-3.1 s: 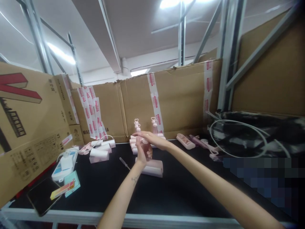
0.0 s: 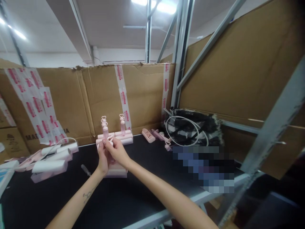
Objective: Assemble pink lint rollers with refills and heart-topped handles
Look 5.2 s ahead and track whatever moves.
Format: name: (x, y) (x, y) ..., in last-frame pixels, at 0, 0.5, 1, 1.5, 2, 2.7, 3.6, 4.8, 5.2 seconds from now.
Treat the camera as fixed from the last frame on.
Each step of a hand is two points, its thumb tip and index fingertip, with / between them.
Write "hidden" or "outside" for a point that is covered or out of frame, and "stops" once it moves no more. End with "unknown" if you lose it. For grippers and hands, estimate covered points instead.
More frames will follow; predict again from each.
left hand: (102, 140)/(113, 143) (102, 140)/(114, 141) (102, 141)/(113, 141) (103, 141)/(113, 141) (102, 140)/(113, 142) (103, 140)/(112, 140) (103, 140)/(113, 141) (102, 136)/(113, 150) (106, 135)/(111, 148)
right hand: (103, 140)/(105, 145) (104, 141)/(105, 146) (104, 141)/(106, 146) (105, 142)/(106, 145) (104, 142)/(106, 145) (105, 142)/(106, 145) (105, 142)/(106, 145) (102, 140)/(104, 145) (103, 141)/(98, 146)

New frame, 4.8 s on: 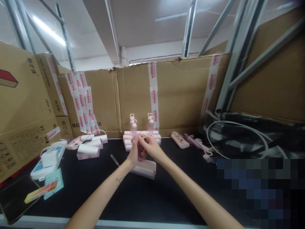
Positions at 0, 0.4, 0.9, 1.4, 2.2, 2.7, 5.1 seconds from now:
pink lint roller with clear cover: (144, 167) (144, 167) (144, 167) (144, 167) (145, 169) (144, 168) (151, 174)
left hand: (135, 133)/(144, 149) (138, 133)/(142, 146) (135, 134)/(144, 141) (135, 133)/(141, 150) (137, 133)/(142, 150) (134, 134)/(144, 146) unknown
right hand: (136, 136)/(136, 142) (136, 138)/(130, 142) (136, 139)/(133, 146) (134, 138)/(131, 145) (135, 141)/(128, 146) (133, 142)/(130, 147) (150, 133)/(145, 131)

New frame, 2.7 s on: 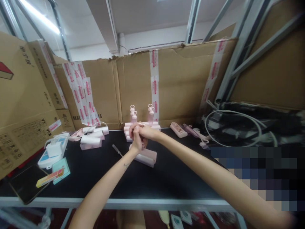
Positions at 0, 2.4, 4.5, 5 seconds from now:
pink lint roller with clear cover: (145, 155) (152, 160) (156, 132) (156, 132)
pink heart-topped handle cap: hidden (150, 131) (155, 114) (155, 114)
right hand: (135, 131)/(132, 136) (153, 123)/(147, 121) unknown

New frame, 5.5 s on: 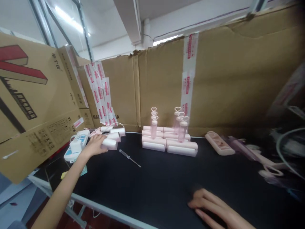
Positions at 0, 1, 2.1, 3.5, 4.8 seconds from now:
translucent pink roller cover: (110, 147) hidden (168, 160) (160, 177) (160, 177)
white lint refill roll: (109, 142) (175, 162) (167, 159) (192, 156) (186, 147)
round pink end plug: hidden hidden hidden (166, 164) (187, 158)
left hand: (106, 148)/(107, 137) (166, 164)/(186, 165) (161, 163)/(159, 152) (163, 163)/(160, 154) (170, 145)/(174, 141)

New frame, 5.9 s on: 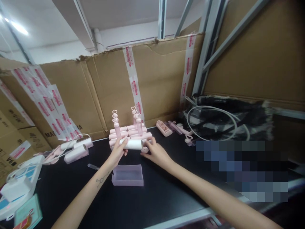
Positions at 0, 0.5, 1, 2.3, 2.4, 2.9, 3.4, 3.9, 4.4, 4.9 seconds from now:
white lint refill roll: (132, 144) (133, 141) (135, 139) (132, 138) (131, 139) (135, 143) (135, 150) (134, 145) (129, 149) (130, 171)
round pink end plug: (144, 149) (143, 140) hidden (140, 144) (139, 145) hidden hidden hidden hidden hidden
pink roller housing: (164, 128) (164, 128) (164, 128) (159, 116) (157, 117) (143, 134) (141, 142) (141, 142) (136, 149) (139, 169)
left hand: (128, 137)/(126, 136) (126, 135)/(120, 138) (129, 136)/(127, 136) (134, 146)/(121, 126) (135, 148)/(121, 127) (138, 157)/(128, 130) (136, 139)/(127, 129) (142, 138)/(126, 127) (132, 162)/(133, 137) (126, 180)/(136, 153)
right hand: (143, 152)/(145, 148) (146, 141)/(145, 136) (143, 155)/(143, 138) (157, 115)/(155, 115) (153, 116)/(149, 119) (141, 132)/(135, 130) (141, 140)/(137, 130) (144, 137)/(142, 127) (140, 149)/(132, 140) (146, 165)/(141, 166)

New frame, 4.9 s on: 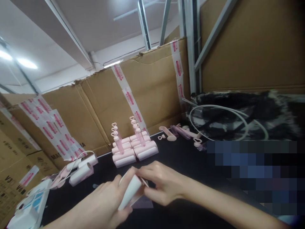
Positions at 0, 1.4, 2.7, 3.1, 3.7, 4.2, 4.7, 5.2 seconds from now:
translucent pink roller cover: (143, 203) (143, 204) (137, 208) (136, 209) (136, 212) (136, 213) (138, 215) (140, 214)
white lint refill roll: (130, 193) (132, 198) (133, 205) (134, 206) (133, 210) (134, 210) (138, 212) (139, 211)
pink roller housing: (139, 190) (128, 188) (131, 195) (132, 196) (130, 200) (132, 202) (135, 201) (137, 201)
translucent pink handle tube: hidden hidden hidden (135, 180) (134, 190) (134, 187) (134, 184) (134, 184)
left hand: (127, 204)/(135, 170) (127, 211)/(115, 170) (125, 216)/(125, 186) (126, 217)/(120, 186) (127, 223)/(120, 187) (128, 225)/(121, 190) (129, 225)/(121, 186) (129, 226)/(122, 187)
right hand: (146, 184)/(142, 185) (127, 192)/(124, 185) unknown

